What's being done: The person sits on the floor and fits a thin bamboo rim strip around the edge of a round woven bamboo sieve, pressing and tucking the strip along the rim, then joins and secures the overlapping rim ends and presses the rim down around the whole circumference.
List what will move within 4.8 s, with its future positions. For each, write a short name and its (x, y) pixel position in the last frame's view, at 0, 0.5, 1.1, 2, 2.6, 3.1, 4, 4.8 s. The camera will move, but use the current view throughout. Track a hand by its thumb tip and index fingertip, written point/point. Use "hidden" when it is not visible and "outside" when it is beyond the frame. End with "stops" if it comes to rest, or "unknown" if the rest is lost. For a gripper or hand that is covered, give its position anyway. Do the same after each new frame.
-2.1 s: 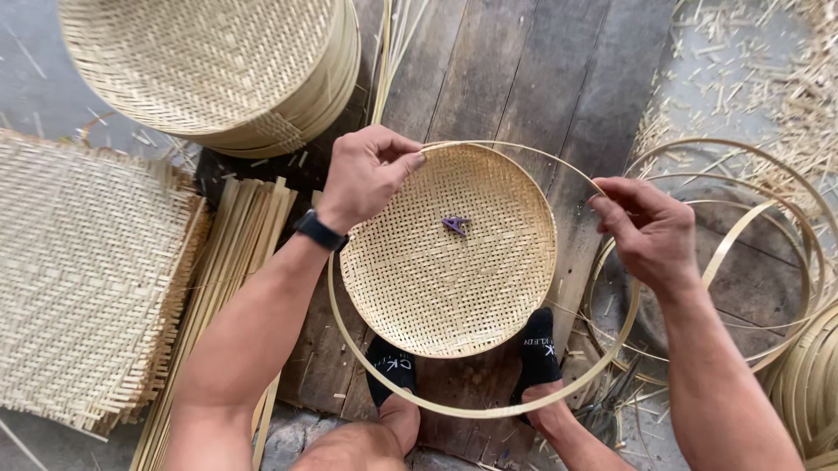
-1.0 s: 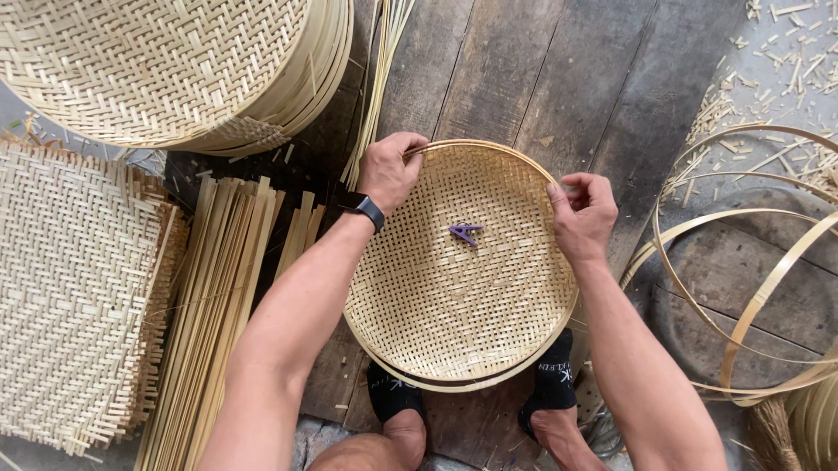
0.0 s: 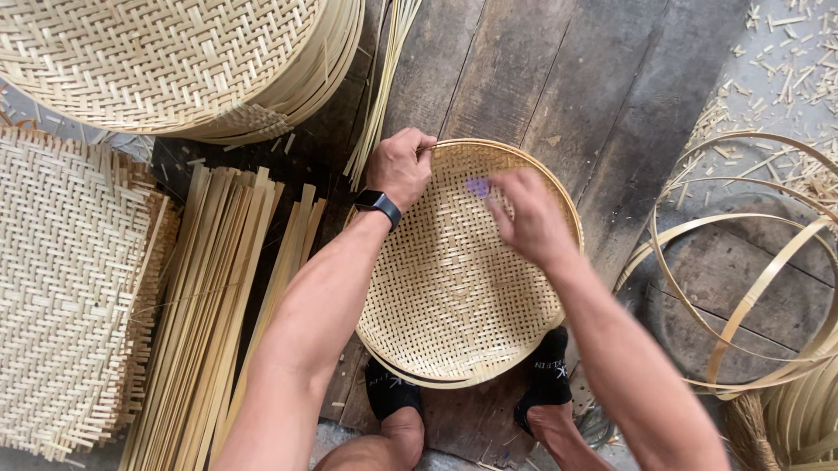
round woven bamboo sieve: (465, 262) (455, 275) (447, 339) (414, 273) (418, 269) (415, 267) (415, 259) (412, 249)
thin bamboo rim strip: (452, 385) (435, 389) outside (395, 404) (397, 404) (390, 401) (388, 388) (386, 375)
purple clip: (478, 187) (437, 154) (337, 152) stops
left hand: (436, 138)/(439, 133) (433, 150)/(436, 139) (389, 469)/(376, 459) (365, 401)/(349, 392) (366, 405)/(349, 388) (351, 405)/(334, 384) (365, 385)/(349, 378) (348, 365)/(325, 341)
right hand: (483, 200)/(484, 178) (443, 173)/(442, 141) outside/(475, 459) (434, 400)/(436, 391) (425, 404)/(438, 372) (445, 398)/(439, 388) (410, 385)/(417, 375) (426, 350)/(429, 313)

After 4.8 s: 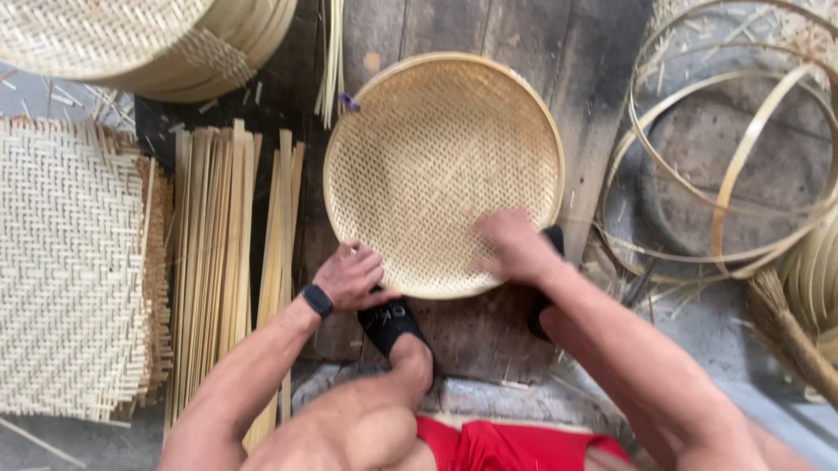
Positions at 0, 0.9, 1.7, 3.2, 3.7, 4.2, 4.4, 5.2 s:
round woven bamboo sieve: (444, 175) (437, 146) (433, 142) (434, 163) (432, 165) (439, 170) stops
thin bamboo rim strip: (440, 297) (436, 248) (427, 243) (425, 271) (422, 275) (442, 286) (421, 293) (423, 293)
left hand: (402, 292)/(376, 273) (396, 258)/(373, 243) (394, 256)/(370, 240) (398, 271)/(373, 247) (406, 275)/(378, 251) (407, 289)/(381, 262) (407, 298)/(381, 270) (406, 296)/(386, 268)
right hand: (476, 267)/(473, 231) (436, 54)/(453, 29) (433, 33)/(448, 12) (530, 113)/(546, 118) (542, 140)/(556, 148) (500, 205)/(530, 178) (431, 303)/(431, 290) (450, 296)/(445, 293)

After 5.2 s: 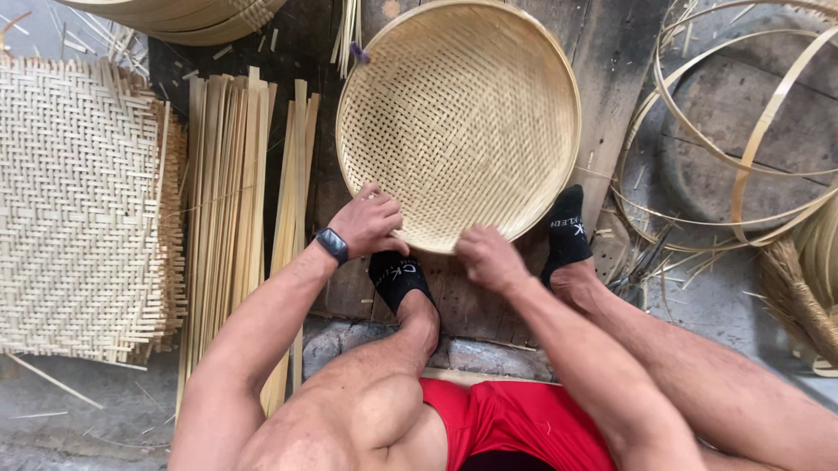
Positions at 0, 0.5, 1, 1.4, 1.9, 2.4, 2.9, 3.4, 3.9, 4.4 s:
round woven bamboo sieve: (458, 127) (458, 110) (459, 111) (461, 110) (464, 106) (464, 109) (465, 111) (467, 108) stops
thin bamboo rim strip: (437, 251) (431, 237) (429, 236) (434, 236) (426, 228) (424, 229) (424, 231) (429, 230) (428, 224) (438, 226)
left hand: (422, 251)/(401, 223) (431, 227)/(420, 218) (429, 229)/(417, 214) (398, 217)/(390, 197) (420, 218)/(416, 213) (423, 226)/(412, 217) (425, 225)/(416, 217) (399, 192)/(373, 176) (403, 192)/(399, 199) (424, 211)/(425, 212)
right hand: (463, 257)/(458, 254) (440, 242)/(436, 235) (438, 243)/(442, 232) (444, 246)/(452, 236) (430, 234)/(429, 227) (431, 234)/(431, 228) (429, 234)/(430, 227) (435, 240)/(456, 227) (439, 232)/(459, 217) (448, 229)/(454, 220)

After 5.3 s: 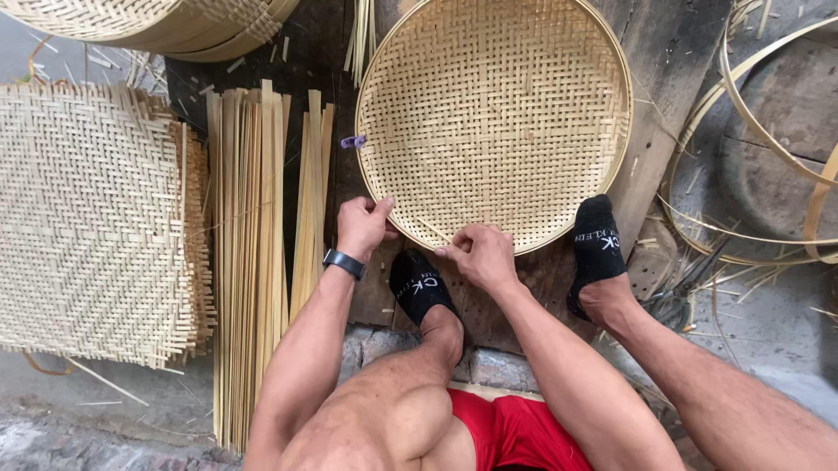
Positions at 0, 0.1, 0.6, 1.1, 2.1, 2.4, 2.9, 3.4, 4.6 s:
round woven bamboo sieve: (494, 120) (494, 121) (490, 118) (508, 121) (527, 144) (525, 102) (506, 55) (499, 50) (500, 74)
thin bamboo rim strip: (422, 242) (430, 246) (467, 250) (477, 256) (513, 276) (520, 235) (499, 165) (489, 159) (485, 188)
purple clip: (352, 141) (352, 141) (352, 141) (352, 141) (352, 141) (352, 141) outside (492, 147) (492, 147)
left hand: (397, 190)/(394, 200) (388, 178)/(388, 185) (440, 227)/(443, 232) (409, 210)/(402, 207) (421, 192)/(395, 179) outside outside outside outside
right hand: (435, 249)/(453, 245) (451, 237)/(455, 237) (481, 251)/(491, 243) (489, 239)/(489, 232) (545, 207)/(559, 183) (476, 23)/outside outside outside outside

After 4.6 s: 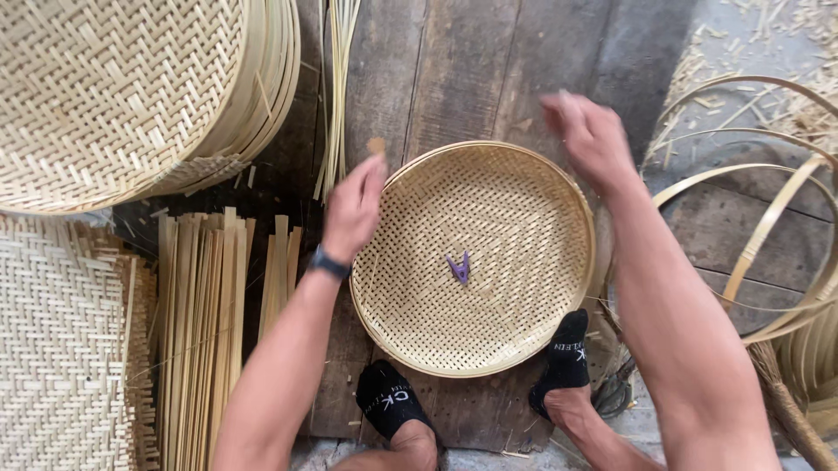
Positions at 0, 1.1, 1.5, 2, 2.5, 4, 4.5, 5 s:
round woven bamboo sieve: (471, 259) (484, 290) (486, 287) (480, 280) (473, 286) outside outside outside
thin bamboo rim strip: (463, 375) (468, 414) (469, 405) (459, 390) (439, 399) outside outside outside
purple clip: (460, 268) (460, 268) (460, 268) (460, 268) (460, 268) hidden outside outside
round woven bamboo sieve: (107, 85) (107, 85) (107, 85) (107, 85) (107, 85) (107, 85) (109, 60) (439, 200)
left hand: (397, 153)/(394, 136) (473, 169)/(457, 163) (465, 161)/(453, 161) (561, 169)/(563, 171) (519, 212)/(512, 157) (74, 187)/(66, 177) (140, 243)/(130, 237) (253, 246)/(246, 239)
right hand: (552, 91)/(535, 103) (537, 201)/(555, 193) (608, 179)/(608, 193) (557, 200)/(578, 209) (575, 292)/(580, 282) outside outside outside

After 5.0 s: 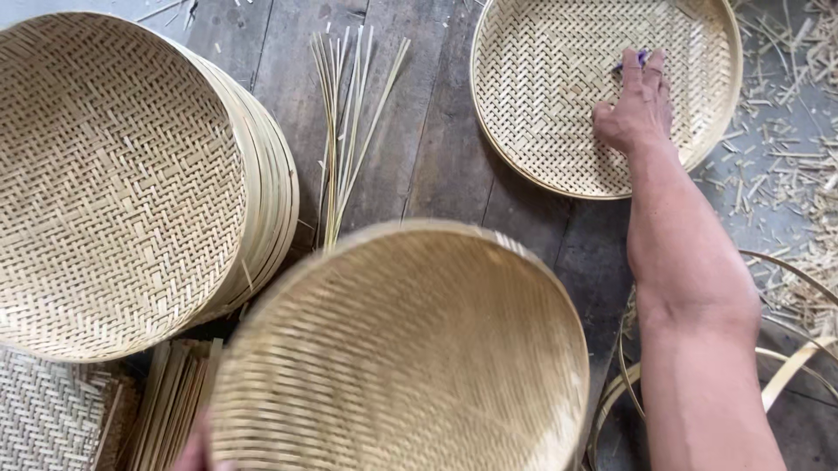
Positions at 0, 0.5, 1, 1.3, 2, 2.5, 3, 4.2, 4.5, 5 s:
purple clip: (638, 60) (732, 309) outside outside hidden hidden hidden hidden hidden hidden
round woven bamboo sieve: (399, 373) (391, 399) (376, 401) (381, 457) stops
thin bamboo rim strip: (766, 258) (766, 258) (786, 269) (787, 258) (535, 137) outside outside outside outside outside
left hand: (217, 398)/(215, 385) (290, 406)/(289, 396) (256, 434)/(256, 418) outside/(218, 469) unknown
right hand: (595, 100)/(634, 34) (664, 125)/(665, 112) outside outside outside unknown

